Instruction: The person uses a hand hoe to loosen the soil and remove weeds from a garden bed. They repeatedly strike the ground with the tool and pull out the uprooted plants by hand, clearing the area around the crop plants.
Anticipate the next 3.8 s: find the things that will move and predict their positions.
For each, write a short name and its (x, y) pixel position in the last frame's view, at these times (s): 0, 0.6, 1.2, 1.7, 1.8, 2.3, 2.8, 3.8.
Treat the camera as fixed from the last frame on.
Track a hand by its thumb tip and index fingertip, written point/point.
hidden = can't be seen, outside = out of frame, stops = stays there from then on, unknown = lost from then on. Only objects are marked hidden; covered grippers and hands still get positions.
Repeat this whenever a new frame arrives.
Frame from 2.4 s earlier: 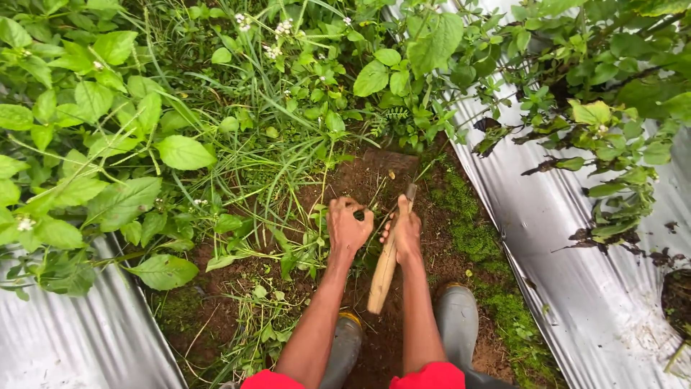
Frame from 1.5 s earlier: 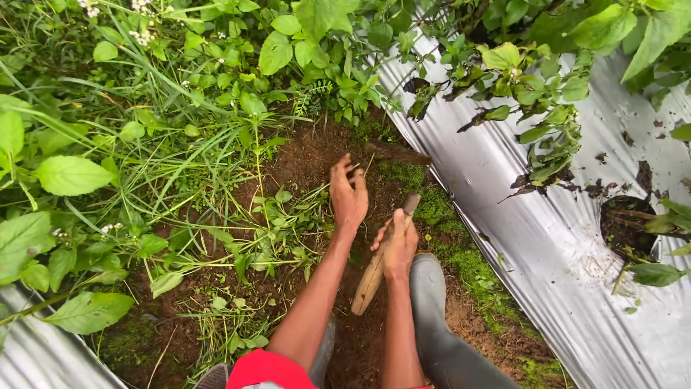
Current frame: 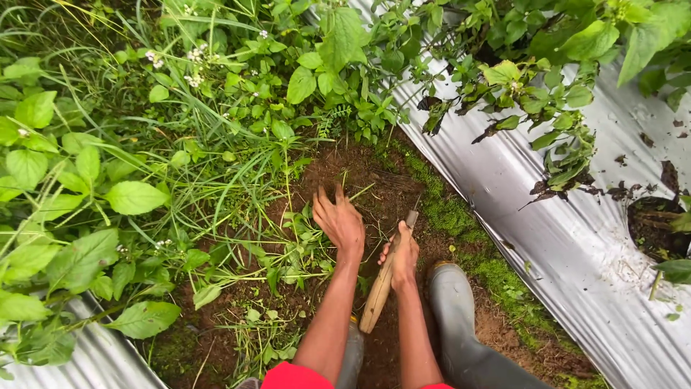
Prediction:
hand hoe with wooden handle: (393, 254) (390, 258) (390, 271) (388, 263) (383, 261) (349, 288) (351, 297) (352, 293)
left hand: (345, 200)/(339, 187) (357, 219)/(351, 210) (358, 191)/(347, 185) (352, 237)/(348, 233) (340, 247)/(337, 244) (320, 279)/(313, 274) (312, 267)/(312, 261) (330, 247)/(327, 236)
right hand: (404, 222)/(392, 239) (404, 221)/(389, 237) (395, 232)/(384, 248) (395, 226)/(382, 248) (391, 224)/(379, 243) (360, 252)/(349, 269) (359, 261)/(352, 271) (357, 255)/(348, 273)

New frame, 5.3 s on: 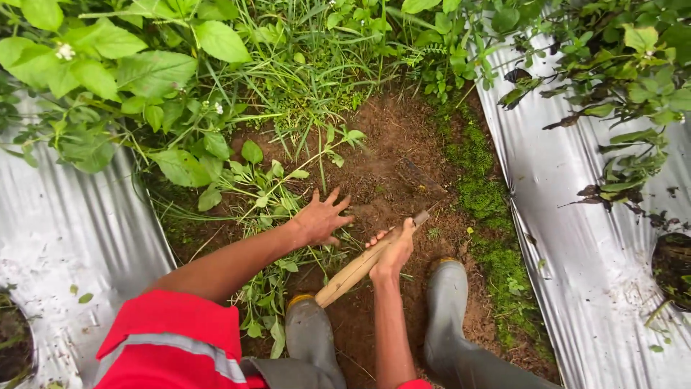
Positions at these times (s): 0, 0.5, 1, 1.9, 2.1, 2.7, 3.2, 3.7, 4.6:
hand hoe with wooden handle: (380, 246) (338, 252) (318, 257) (308, 233) (311, 233) (310, 179) (283, 203) (290, 201) (295, 199)
bunch of uprooted leafy weeds: (275, 205) (242, 242) (237, 256) (212, 246) (223, 237) (270, 250) stops
left hand: (336, 246)/(353, 218) (259, 243)/(257, 245) (296, 192)/(298, 188) (286, 239)/(272, 226) (294, 231)/(280, 227) (212, 191)/(209, 154) (221, 215)/(222, 215) (231, 244)/(228, 248) (217, 234)/(217, 237)
right hand: (412, 218)/(392, 228) (368, 224)/(350, 233) (341, 221)/(327, 234) (320, 192)/(311, 211) (318, 196)/(311, 213) (316, 146)/(310, 165) (288, 164)/(283, 184) (291, 159)/(287, 179) (291, 161)/(291, 179)

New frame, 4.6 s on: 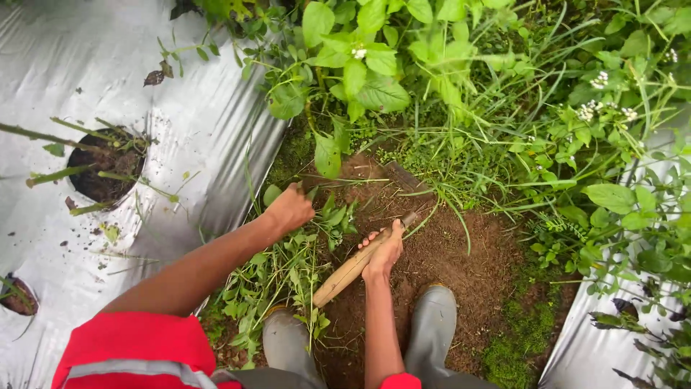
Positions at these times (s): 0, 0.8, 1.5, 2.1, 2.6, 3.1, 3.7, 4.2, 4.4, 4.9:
hand hoe with wooden handle: (374, 247) (428, 284) (419, 257) (441, 258) (434, 255) (419, 252) (412, 252) (414, 248) (409, 242) (398, 246)
left hand: (293, 215)/(289, 216) (447, 214)/(453, 212) (418, 193)/(418, 194) (428, 192)/(427, 190) (423, 190)/(422, 185) (411, 193)/(409, 193) (417, 189)/(413, 193) (401, 185)/(404, 188) (406, 185)/(406, 191) (391, 189)/(397, 193)
right hand: (398, 219)/(383, 229) (461, 270)/(441, 273) (451, 233)/(433, 240) (485, 243)/(461, 242) (476, 251)/(451, 246) (459, 247)/(436, 242) (450, 237)/(427, 237) (455, 235)/(433, 235) (447, 229)/(425, 229) (433, 228)/(410, 230)

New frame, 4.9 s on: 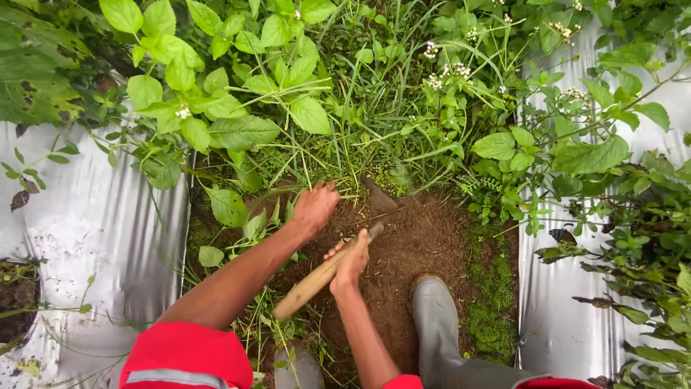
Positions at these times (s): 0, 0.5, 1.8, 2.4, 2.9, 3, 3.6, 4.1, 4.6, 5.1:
hand hoe with wooden handle: (340, 257) (339, 259) (323, 276) (326, 275) (330, 267) (339, 262) (357, 260) (342, 266) (343, 266) (356, 258)
left hand: (322, 204)/(329, 205) (321, 200)/(329, 202) (312, 208)/(314, 210) (308, 212)/(311, 209) (323, 215)/(329, 199) (332, 210)/(344, 186) (321, 203)/(327, 194) (323, 205)/(326, 205) (319, 209)/(323, 204) (316, 211)/(321, 211)
right hand: (365, 228)/(347, 238) (368, 230)/(349, 238) (345, 244)/(329, 255) (351, 244)/(334, 253) (356, 240)/(341, 249) (370, 241)/(356, 249) (392, 242)/(375, 249) (364, 237)/(349, 247) (367, 240)/(351, 247) (385, 235)/(367, 238)

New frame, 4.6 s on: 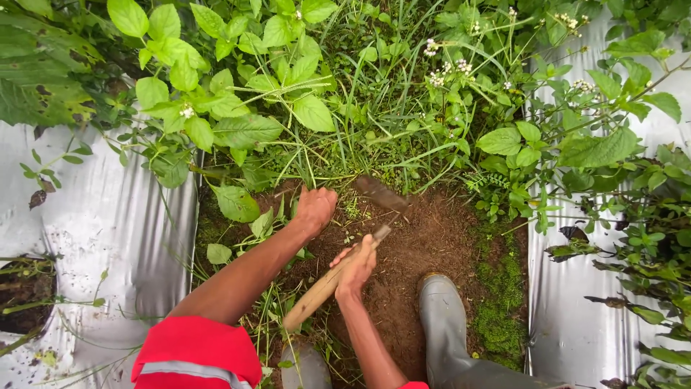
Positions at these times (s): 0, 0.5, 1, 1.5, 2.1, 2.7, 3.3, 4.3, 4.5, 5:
hand hoe with wooden handle: (348, 263) (361, 255) (351, 265) (357, 263) (364, 254) (355, 268) (347, 280) (387, 259) (382, 259) (369, 252)
left hand: (324, 206)/(329, 201) (321, 208)/(326, 209) (320, 209)/(323, 205) (321, 209)/(324, 204) (316, 209)/(320, 199) (309, 208)/(315, 196) (313, 213)/(309, 183) (334, 241)/(351, 232) (321, 248)/(325, 245) (355, 234)/(361, 230)
right hand: (371, 236)/(355, 243) (389, 232)/(372, 235) (368, 232)/(356, 242) (379, 232)/(366, 241) (387, 230)/(371, 237) (378, 238)/(361, 247) (370, 254)/(357, 260) (402, 229)/(388, 243) (401, 230)/(386, 243) (398, 227)/(383, 238)

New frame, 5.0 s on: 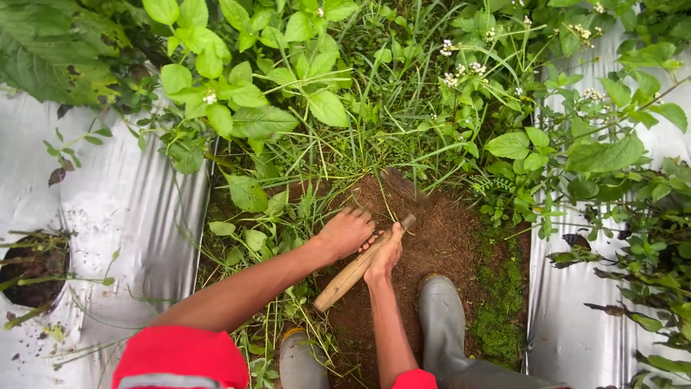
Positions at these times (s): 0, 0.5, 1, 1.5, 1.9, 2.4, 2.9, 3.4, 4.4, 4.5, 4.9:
hand hoe with wooden handle: (374, 250) (383, 245) (384, 232) (369, 234) (368, 236) (386, 235) (380, 239) (365, 243) (368, 243) (375, 243) (381, 238)
left hand: (362, 231)/(367, 227) (355, 190)/(381, 176) (346, 183)/(355, 177) (344, 172)/(348, 175) (344, 176)/(345, 181) (345, 177)/(344, 182) (345, 179)/(346, 186) (347, 174)/(349, 184) (342, 176)/(346, 185) (341, 178)/(344, 187) (345, 173)/(344, 186)
right hand: (404, 227)/(389, 236) (401, 219)/(384, 232) (405, 207)/(390, 215) (387, 210)/(376, 217) (383, 210)/(372, 218) (411, 213)/(397, 218) (406, 218)/(391, 222) (384, 214)/(371, 222) (383, 215)/(372, 223) (394, 215)/(381, 223) (402, 214)/(389, 221)

